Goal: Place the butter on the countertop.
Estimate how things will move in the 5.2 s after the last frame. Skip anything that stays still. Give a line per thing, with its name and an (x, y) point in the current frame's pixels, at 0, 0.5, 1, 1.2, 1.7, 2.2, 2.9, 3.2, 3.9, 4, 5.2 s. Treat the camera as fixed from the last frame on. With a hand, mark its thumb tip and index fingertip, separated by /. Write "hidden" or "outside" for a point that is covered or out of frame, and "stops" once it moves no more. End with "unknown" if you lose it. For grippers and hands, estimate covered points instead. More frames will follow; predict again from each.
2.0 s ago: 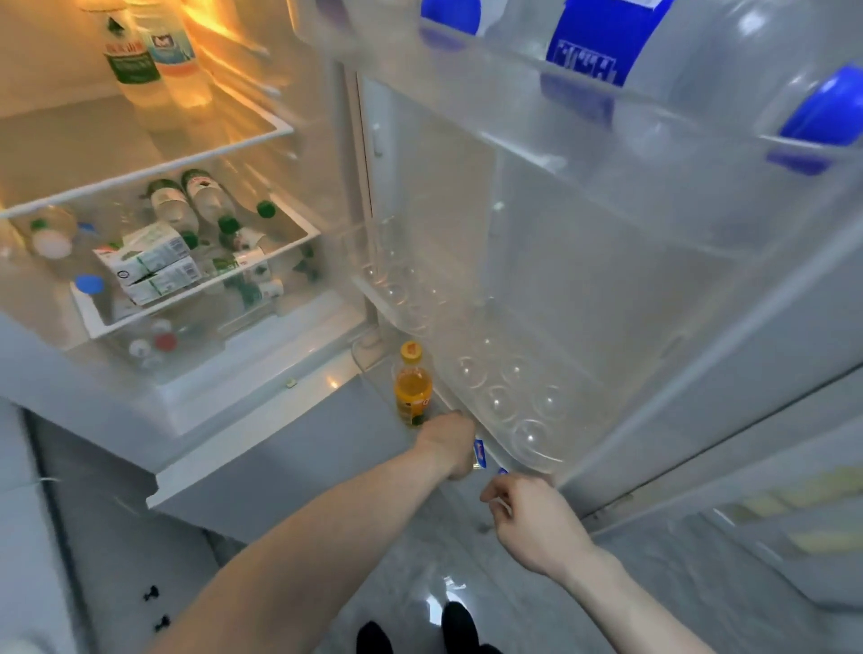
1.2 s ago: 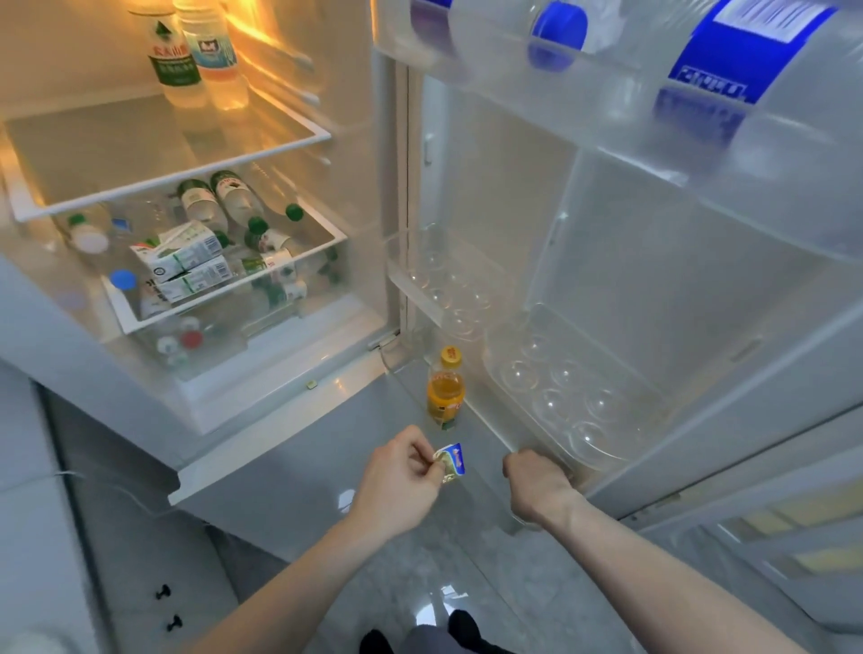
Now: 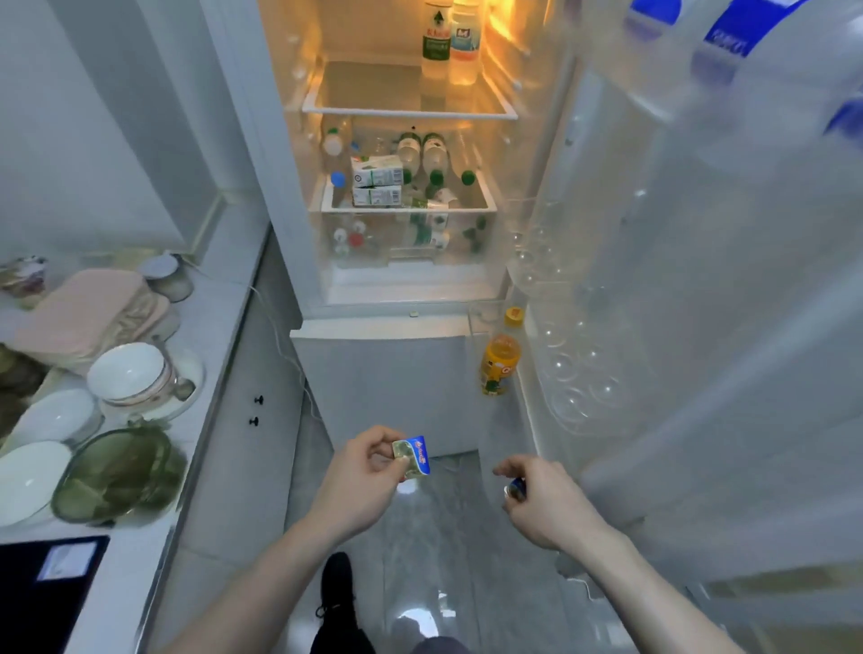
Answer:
small butter packet with blue label: (411, 457) (325, 539) (186, 559) (120, 569) (24, 551) (56, 436) (65, 386) (70, 376) (44, 414) (20, 452) hidden
small butter packet with blue label: (515, 490) (443, 500) (320, 509) (281, 494) (197, 421) (174, 353) (180, 285) (196, 261) (122, 321) (88, 351) hidden
white refrigerator door: (661, 297) (600, 297) (477, 286) (427, 274) (331, 234) (280, 176) (271, 147) (283, 144) (219, 176) (219, 176) hidden
left hand: (407, 461)/(413, 451) (318, 554)/(325, 532) (162, 582)/(172, 558) (91, 589)/(102, 565) outside (34, 447)/(29, 429) (49, 390)/(43, 373) (56, 377)/(48, 359) (35, 413)/(29, 409) (6, 452)/(2, 452) unknown
right hand: (511, 492)/(493, 470) (441, 503)/(425, 481) (313, 520)/(296, 503) (278, 504)/(261, 490) (196, 431)/(186, 419) (173, 365)/(160, 360) (175, 300)/(168, 294) (189, 275)/(185, 269) (124, 345)/(100, 333) (94, 379)/(62, 365) unknown

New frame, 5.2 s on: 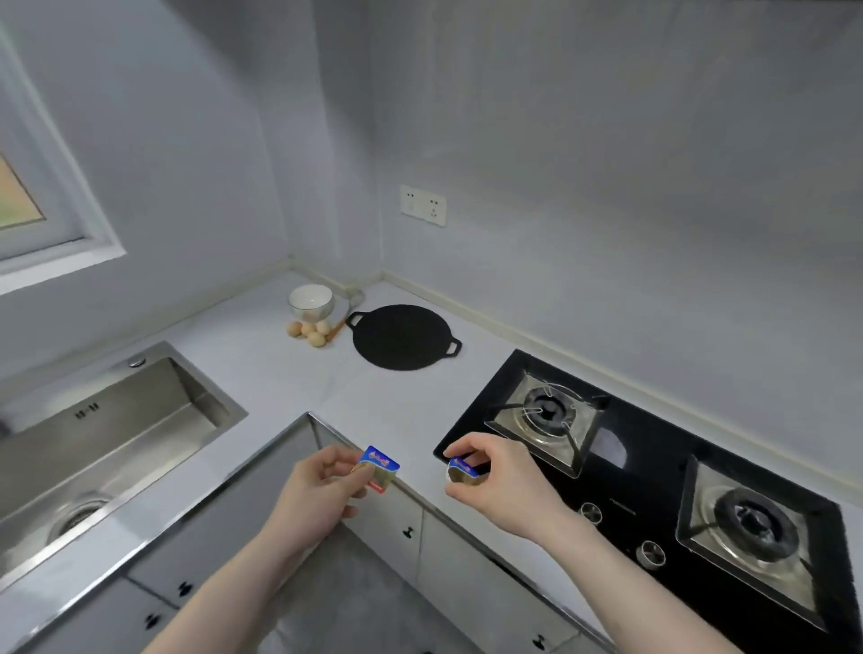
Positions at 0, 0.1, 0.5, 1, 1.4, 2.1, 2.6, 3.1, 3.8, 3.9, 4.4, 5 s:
small butter packet with blue label: (378, 468) (363, 448) (316, 392) (325, 361) stops
small butter packet with blue label: (464, 472) (443, 449) (386, 388) (365, 363) (362, 364) (346, 363) stops
left hand: (369, 468)/(370, 467) (353, 447)/(353, 448) (309, 390)/(307, 394) (318, 355)/(315, 359) (318, 353)/(315, 357) (312, 344)/(311, 344) (337, 312)/(339, 313) (337, 317)/(340, 317) (344, 309)/(338, 312) (342, 311)/(337, 313) (339, 317)/(339, 317) (291, 316)/(292, 312)
right hand: (451, 489)/(447, 461) (431, 467)/(426, 442) (380, 401)/(378, 383) (357, 372)/(362, 359) (355, 370)/(362, 358) (346, 369)/(349, 354) (378, 352)/(379, 341) (388, 351)/(387, 340) (381, 354)/(380, 342) (380, 354)/(380, 343) (376, 355)/(376, 344) (326, 330)/(328, 319)

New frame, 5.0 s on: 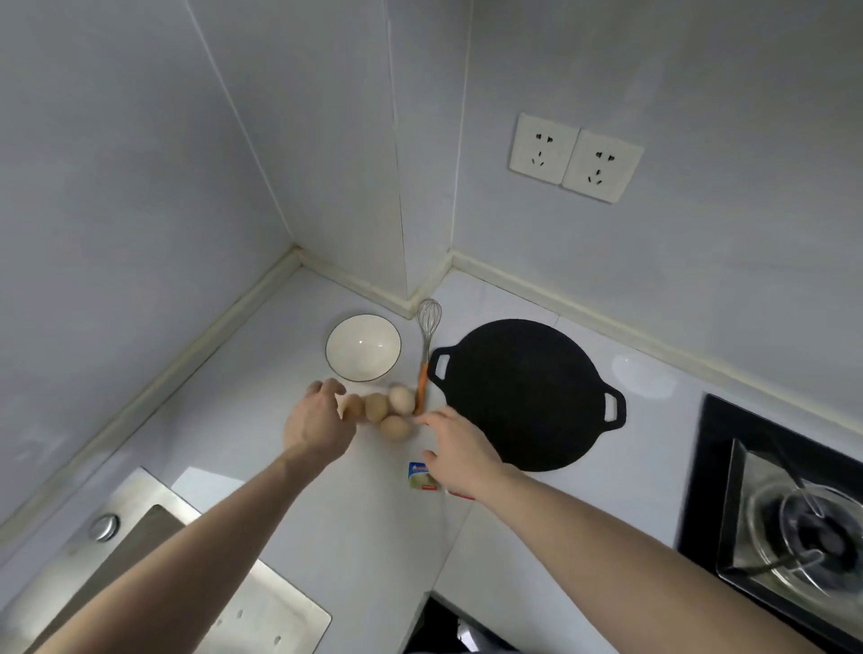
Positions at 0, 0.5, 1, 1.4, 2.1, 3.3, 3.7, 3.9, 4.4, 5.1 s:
brown egg: (352, 407) (358, 414) (402, 430) (582, 389) (629, 359) stops
brown egg: (395, 427) (394, 444) (474, 440) (636, 415) (665, 375) hidden (663, 365) stops
brown egg: (376, 406) (376, 406) (376, 406) (376, 406) (376, 406) (376, 406) (376, 406) (376, 406) (375, 418) (613, 383)
pale brown egg: (401, 399) (401, 399) (401, 399) (401, 399) (401, 399) (401, 399) (401, 399) (401, 399) (412, 405) (662, 400)
left hand: (346, 408)/(342, 393) (356, 422)/(348, 412) (411, 448)/(405, 418) (587, 407)/(586, 371) (629, 367)/(627, 347) (589, 380)/(596, 355) (389, 427)/(388, 407) (376, 426)/(375, 395) (384, 429)/(378, 405) (616, 393)/(616, 362)
right hand: (425, 448)/(416, 415) (406, 452)/(393, 434) (466, 452)/(468, 423) (623, 416)/(634, 403) (663, 374)/(664, 368) (651, 387)/(648, 366) (465, 413)/(458, 387) (413, 407)/(412, 374) (410, 414)/(410, 385) (655, 399)/(667, 386)

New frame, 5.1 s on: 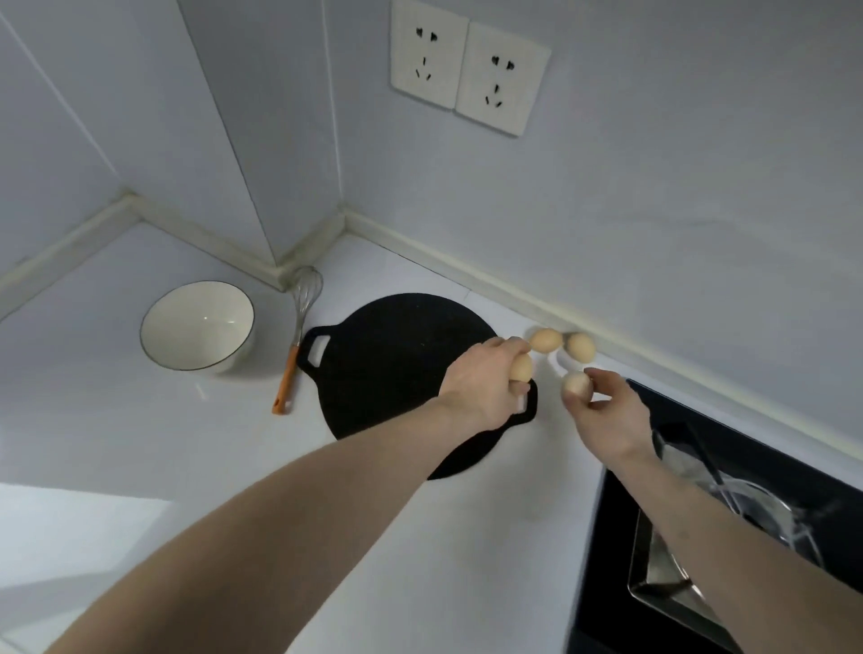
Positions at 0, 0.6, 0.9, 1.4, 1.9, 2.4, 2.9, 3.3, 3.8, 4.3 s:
small butter packet with blue label: (273, 498) (273, 498) (273, 498) (273, 498) (273, 498) (273, 498) (293, 511) (461, 419) (556, 388) (556, 380)
small butter packet with blue label: (329, 501) (329, 501) (329, 501) (329, 501) (329, 501) (329, 501) (354, 516) (532, 438) (601, 406) (597, 394)
brown egg: (520, 368) (524, 325) (529, 325) stops
pale brown egg: (577, 387) (612, 367) stops
left hand: (523, 380)/(524, 343) (519, 341)/(525, 307) (520, 340)/(527, 309) (510, 344)/(528, 304) (362, 441)/(380, 411) (258, 542)/(267, 482) (293, 520)/(292, 480) (450, 432)/(455, 392) (537, 394)/(544, 371) (532, 387)/(549, 357)
right hand: (568, 387)/(583, 371) (613, 362)/(617, 359) (613, 362)/(623, 358) (616, 369)/(641, 361) (474, 453)/(479, 419) (322, 537)/(333, 473) (354, 529)/(365, 490) (540, 459)/(538, 430) (611, 424)/(606, 401) (610, 408)/(605, 393)

